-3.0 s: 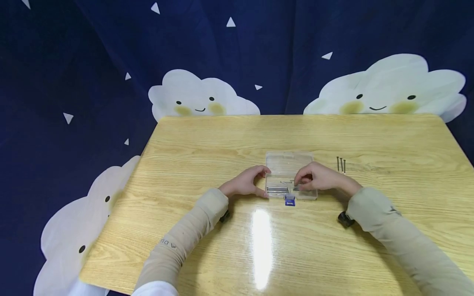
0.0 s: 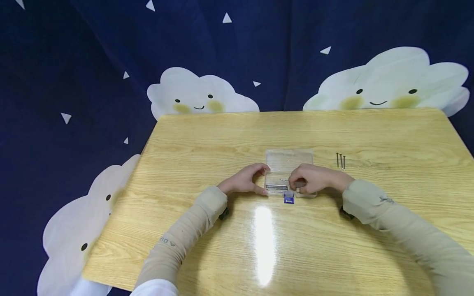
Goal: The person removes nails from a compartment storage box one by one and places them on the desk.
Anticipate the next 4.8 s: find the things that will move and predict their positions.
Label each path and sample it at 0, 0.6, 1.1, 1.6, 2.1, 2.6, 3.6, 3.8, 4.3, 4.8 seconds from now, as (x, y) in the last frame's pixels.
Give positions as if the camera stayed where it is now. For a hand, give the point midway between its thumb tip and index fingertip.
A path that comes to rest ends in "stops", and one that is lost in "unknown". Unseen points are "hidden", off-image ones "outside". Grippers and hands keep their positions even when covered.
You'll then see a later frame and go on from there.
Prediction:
right hand: (300, 190) (296, 192) (297, 193) (298, 193) (297, 193) (298, 191) (300, 188) (301, 186) (302, 178) (308, 174)

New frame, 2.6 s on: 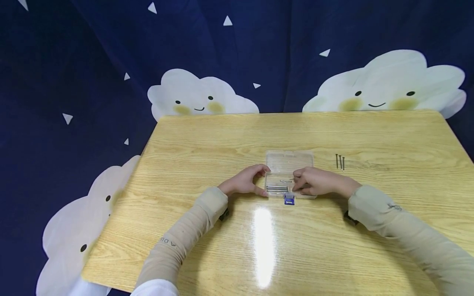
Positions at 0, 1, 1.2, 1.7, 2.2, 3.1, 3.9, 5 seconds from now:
long metal nail: hidden (302, 187) (303, 186) (304, 185) (307, 183) (330, 170) (344, 162) (346, 164)
right hand: (298, 192) (300, 189) (300, 186) (301, 178) (308, 174) (330, 164) (345, 154) (346, 156)

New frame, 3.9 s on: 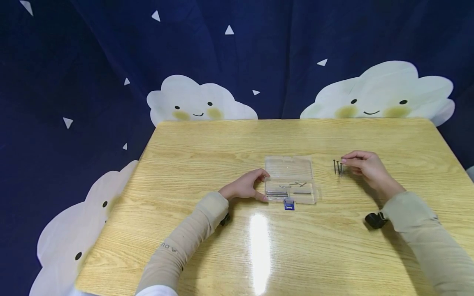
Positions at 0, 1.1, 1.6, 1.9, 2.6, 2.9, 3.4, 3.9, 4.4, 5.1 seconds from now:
right hand: (343, 159) (344, 161) (345, 160) (343, 166) (324, 180) (318, 186) (314, 192) (312, 194) (311, 194) (308, 196)

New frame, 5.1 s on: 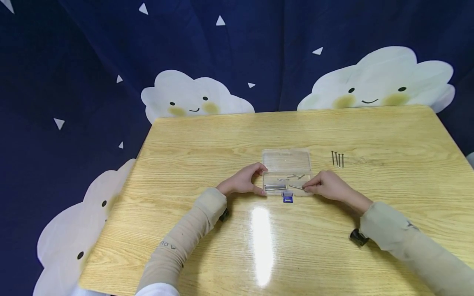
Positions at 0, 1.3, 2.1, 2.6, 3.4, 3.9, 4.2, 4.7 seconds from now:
long metal nail: (297, 187) (296, 188) (296, 187) (298, 187) (303, 185) (318, 180) (333, 175) (340, 169)
right hand: (306, 189) (304, 190) (305, 190) (306, 188) (314, 183) (326, 175) (334, 168) (341, 161)

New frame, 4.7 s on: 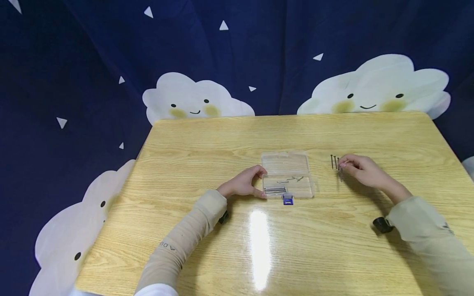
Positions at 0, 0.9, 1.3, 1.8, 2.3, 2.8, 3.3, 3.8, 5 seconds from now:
long metal nail: (339, 172) (346, 165) stops
right hand: (340, 164) (347, 157) (345, 156) (342, 156) (320, 162) (305, 167) (288, 175) (278, 183) (270, 192)

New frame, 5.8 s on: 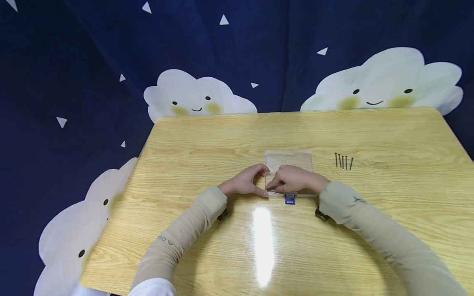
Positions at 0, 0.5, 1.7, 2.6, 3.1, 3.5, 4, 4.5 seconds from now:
long metal nail: hidden hidden hidden (276, 188) (282, 179) (293, 176) (312, 176) (326, 180)
right hand: (272, 190) (274, 193) (272, 194) (270, 186) (275, 175) (287, 169) (305, 169) (322, 171)

